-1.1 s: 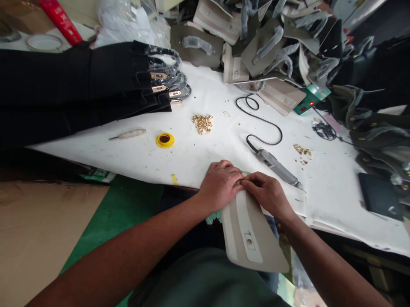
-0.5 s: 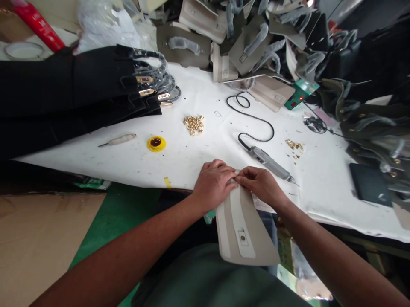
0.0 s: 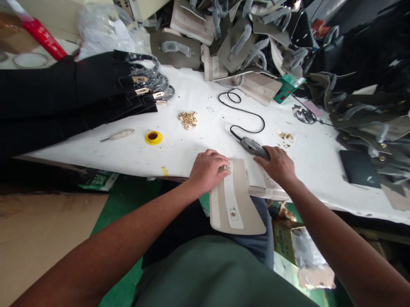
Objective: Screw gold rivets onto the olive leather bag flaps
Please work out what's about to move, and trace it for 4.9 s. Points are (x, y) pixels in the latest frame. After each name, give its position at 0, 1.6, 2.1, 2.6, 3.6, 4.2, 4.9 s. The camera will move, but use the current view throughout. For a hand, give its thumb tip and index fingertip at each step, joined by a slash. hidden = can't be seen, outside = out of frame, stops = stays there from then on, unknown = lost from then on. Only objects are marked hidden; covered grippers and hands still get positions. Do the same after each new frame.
olive leather bag flap with wrapped handle: (233, 198) (234, 206) (233, 194) (232, 185) (261, 221) (243, 195) (240, 195)
gray corded electric screwdriver: (260, 152) (266, 143) (257, 143) (251, 143) (255, 153) stops
left hand: (229, 172)/(230, 166) (230, 168)/(229, 167) (229, 182)/(232, 170) (228, 181)/(227, 162) (208, 205)/(193, 190) (255, 174)/(242, 171) (250, 173)/(241, 173)
right hand: (258, 156)/(263, 148) (230, 151)/(238, 154) unknown

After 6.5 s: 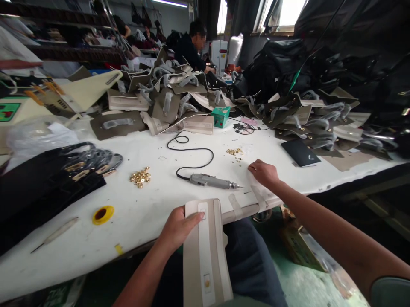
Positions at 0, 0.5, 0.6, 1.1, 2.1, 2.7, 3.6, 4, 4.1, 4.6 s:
olive leather bag flap with wrapped handle: (206, 252) (202, 262) (201, 267) (153, 291) (183, 274) (165, 279) (184, 223) (198, 257) (195, 251) (187, 293)
left hand: (206, 212)/(205, 213) (204, 226)/(206, 219) (201, 233)/(203, 227) (148, 264)/(155, 255) (175, 272)/(175, 264) (146, 243)/(141, 228) (190, 232)/(185, 211) (186, 240)/(196, 215) (190, 249)/(201, 221) (176, 250)/(194, 232)
right hand: (251, 167)/(250, 170) (218, 169)/(219, 168) (185, 181)/(186, 180) (149, 187)/(150, 185) (199, 257)/(198, 249) (165, 183)/(168, 175) (209, 266)/(192, 251) (202, 245)/(205, 230) (196, 243)/(202, 231) (200, 251)/(190, 248)

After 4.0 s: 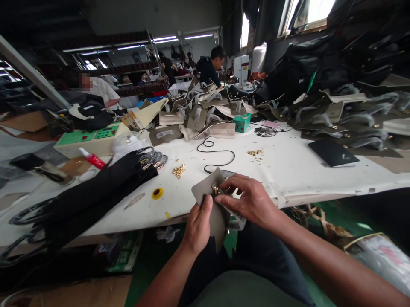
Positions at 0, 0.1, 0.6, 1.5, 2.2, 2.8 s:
olive leather bag flap with wrapped handle: (217, 207) (214, 204) (210, 222) (217, 216) (208, 192) (213, 195)
left hand: (209, 195)/(216, 187) (211, 198)/(219, 190) (204, 199)/(215, 196) (202, 184)/(212, 183) (211, 193)/(212, 192) (212, 195)/(205, 214)
right hand: (219, 198)/(221, 192) (215, 199)/(219, 193) (217, 202)/(211, 198) (230, 193)/(231, 192) (222, 213)/(225, 205) (227, 212)/(221, 211)

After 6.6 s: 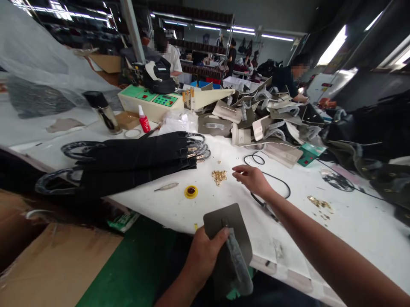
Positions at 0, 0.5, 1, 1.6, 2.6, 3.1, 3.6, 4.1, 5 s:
olive leather bag flap with wrapped handle: (229, 249) (219, 228) (219, 245) outside outside hidden outside hidden (289, 287)
small gold rivet: hidden hidden (228, 174) (265, 261) (279, 262) hidden hidden hidden hidden
left hand: (230, 228)/(231, 227) (222, 218)/(225, 215) (221, 227)/(221, 224) (257, 268)/(255, 266) (278, 290)/(282, 280) (258, 287)/(259, 244) (256, 266)/(255, 239) (262, 269)/(250, 233) (252, 232)/(250, 220)
right hand: (234, 174)/(233, 171) (218, 164)/(218, 164) (228, 177)/(229, 177) (268, 266)/(266, 264) (284, 274)/(281, 272) outside/(283, 282) unknown

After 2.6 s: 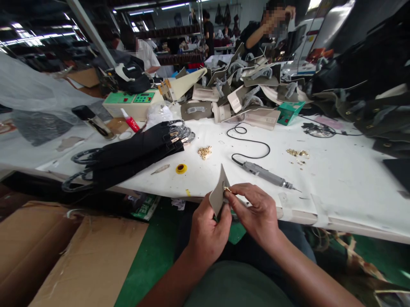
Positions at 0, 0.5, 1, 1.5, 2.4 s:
olive leather bag flap with wrapped handle: (221, 196) (221, 192) (228, 199) (233, 216) (235, 210)
left hand: (228, 206)/(231, 200) (225, 213)/(218, 184) (227, 204)/(225, 186) (217, 197)/(208, 178) (230, 186)/(230, 179)
right hand: (231, 195)/(228, 194) (221, 211)/(221, 195) unknown

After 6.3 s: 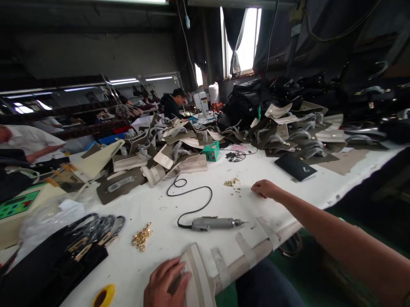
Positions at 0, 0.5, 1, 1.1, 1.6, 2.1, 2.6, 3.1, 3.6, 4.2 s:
olive leather bag flap with wrapped handle: (195, 280) (196, 286) (197, 280) (197, 282) (196, 282) (195, 290) outside outside outside outside
left hand: (186, 276)/(184, 267) (187, 276)/(183, 267) (187, 279)/(184, 271) (187, 280)/(185, 272) (186, 281)/(185, 271) (185, 282)/(185, 272) (191, 284)/(187, 274) (192, 281)/(185, 273) stops
right hand: (253, 190)/(253, 194) (252, 197)/(252, 199) (251, 197)/(252, 201) (250, 198)/(252, 203) (250, 195)/(253, 200) (250, 195)/(252, 199) (252, 197)/(253, 197) (185, 274)/(187, 277) (185, 275)/(187, 277) (184, 273)/(190, 274)

